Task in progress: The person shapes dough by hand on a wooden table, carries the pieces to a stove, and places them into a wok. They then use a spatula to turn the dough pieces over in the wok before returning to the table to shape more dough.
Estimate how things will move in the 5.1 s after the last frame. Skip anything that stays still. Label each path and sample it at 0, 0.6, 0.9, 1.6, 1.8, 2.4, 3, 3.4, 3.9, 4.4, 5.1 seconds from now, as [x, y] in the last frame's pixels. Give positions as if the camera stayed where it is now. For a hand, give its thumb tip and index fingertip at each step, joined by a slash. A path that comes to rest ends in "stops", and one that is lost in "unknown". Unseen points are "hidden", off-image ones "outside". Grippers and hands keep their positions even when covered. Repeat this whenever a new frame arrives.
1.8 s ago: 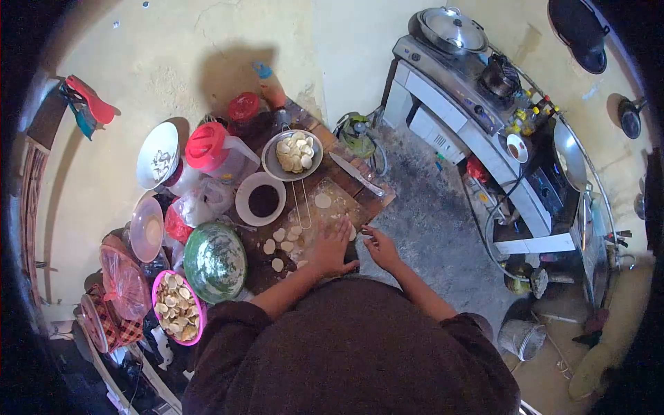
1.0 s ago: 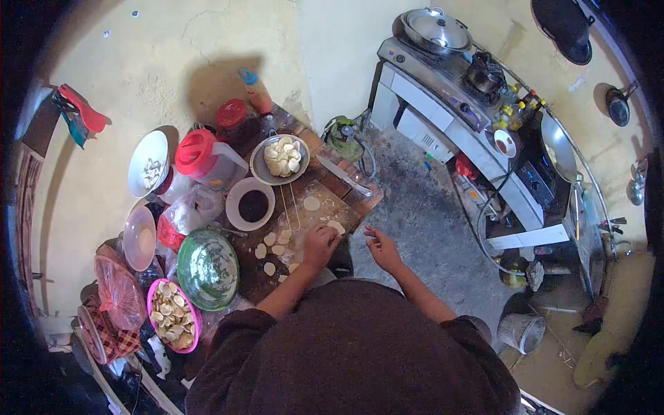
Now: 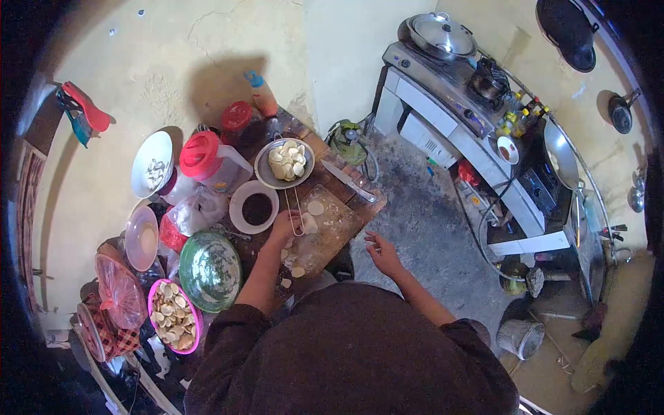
small round dough piece: hidden hidden hidden [290, 244] [315, 246] hidden hidden hidden [332, 238] stops
left hand: [307, 221]/[304, 215] [314, 233]/[301, 209] [323, 247]/[308, 219] [291, 243]/[288, 235] [312, 247]/[308, 241] [340, 272]/[344, 240] [327, 275]/[332, 238] [319, 259]/[321, 229] [304, 260]/[297, 234] [307, 260]/[302, 236] [308, 262]/[303, 238]
right hand: [368, 246]/[368, 231] [367, 246]/[366, 231] [361, 246]/[360, 231] [361, 247]/[360, 233] [365, 246]/[365, 232] [363, 245]/[362, 235] [351, 258]/[336, 237] [342, 256]/[328, 234] [328, 265]/[321, 240] [329, 261]/[324, 233] [329, 266]/[321, 238]

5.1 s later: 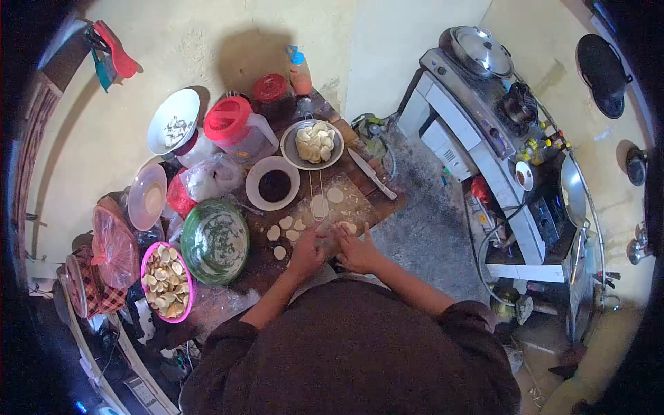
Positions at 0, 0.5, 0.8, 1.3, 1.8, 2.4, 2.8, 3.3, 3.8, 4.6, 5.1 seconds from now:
left hand: [320, 248]/[320, 223] [325, 248]/[328, 225] [327, 249]/[332, 228] [322, 245]/[326, 226] [323, 241]/[326, 220] [338, 232]/[340, 215] [345, 229]/[346, 215] [343, 224]/[341, 220] [345, 226]/[343, 220] [350, 228]/[346, 223] [353, 225]/[348, 214]
right hand: [340, 256]/[337, 227] [349, 255]/[348, 225] [341, 254]/[340, 225] [341, 254]/[338, 226] [342, 255]/[341, 224] [374, 231]/[380, 208] [391, 243]/[399, 227] stops

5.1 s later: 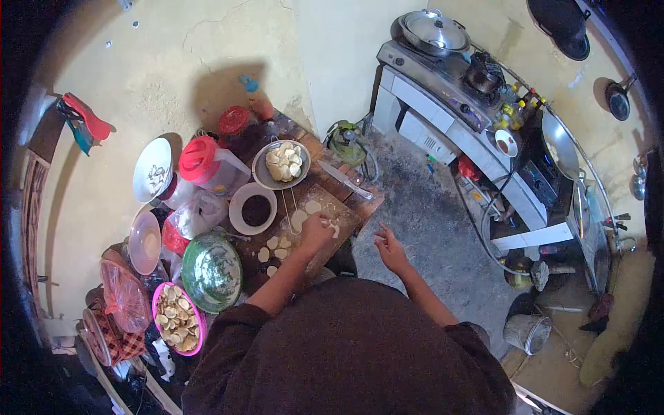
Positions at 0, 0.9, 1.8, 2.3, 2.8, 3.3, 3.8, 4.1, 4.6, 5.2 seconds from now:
small round dough piece: [333, 230] [334, 235] [328, 232] [319, 235] hidden hidden hidden [290, 271] hidden hidden
left hand: [333, 232]/[327, 223] [345, 270]/[347, 237] [340, 271]/[340, 231] [324, 243]/[317, 217] [323, 269]/[310, 236] [325, 276]/[312, 241] [313, 279]/[297, 241] [296, 271]/[268, 236] [298, 271]/[289, 249] [381, 267]/[384, 255]
right hand: [377, 241]/[382, 222] [375, 245]/[377, 227] [370, 246]/[373, 229] [371, 246]/[373, 229] [369, 246]/[371, 230] [362, 250]/[363, 234] [310, 265]/[300, 247] [304, 269]/[297, 250] [302, 266]/[300, 247] [421, 360]/[421, 360]

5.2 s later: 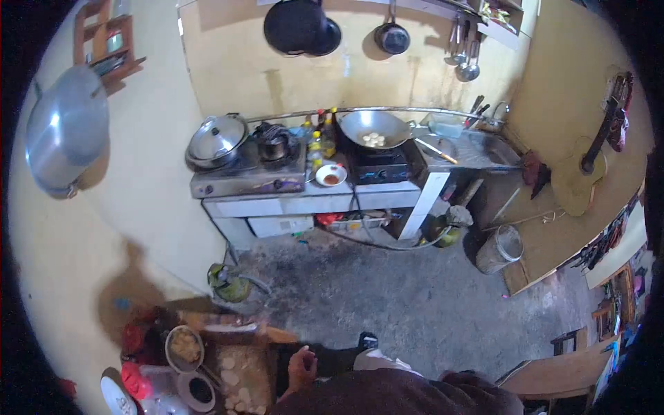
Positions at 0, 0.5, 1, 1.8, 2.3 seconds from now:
left hand: [312, 360]/[306, 351] [342, 289]/[340, 280] [338, 256]/[337, 252] [366, 271]/[364, 273] [383, 257]/[380, 260]
right hand: [432, 372]/[433, 371] [432, 298]/[433, 297] [440, 278]/[437, 277] [447, 159]/[451, 148] [444, 153]/[445, 150]

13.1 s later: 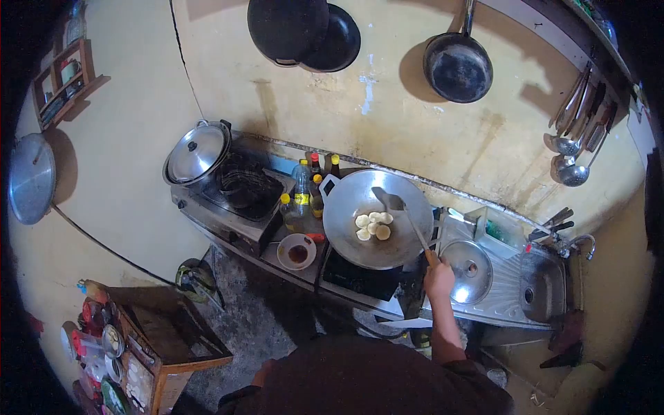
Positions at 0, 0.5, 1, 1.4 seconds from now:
metal spatula with wooden handle: [414, 226] [426, 266] [433, 270] [433, 272]
right hand: [432, 268]/[432, 255] [455, 305]/[455, 293] [466, 304]/[469, 292] [464, 305]/[473, 296]

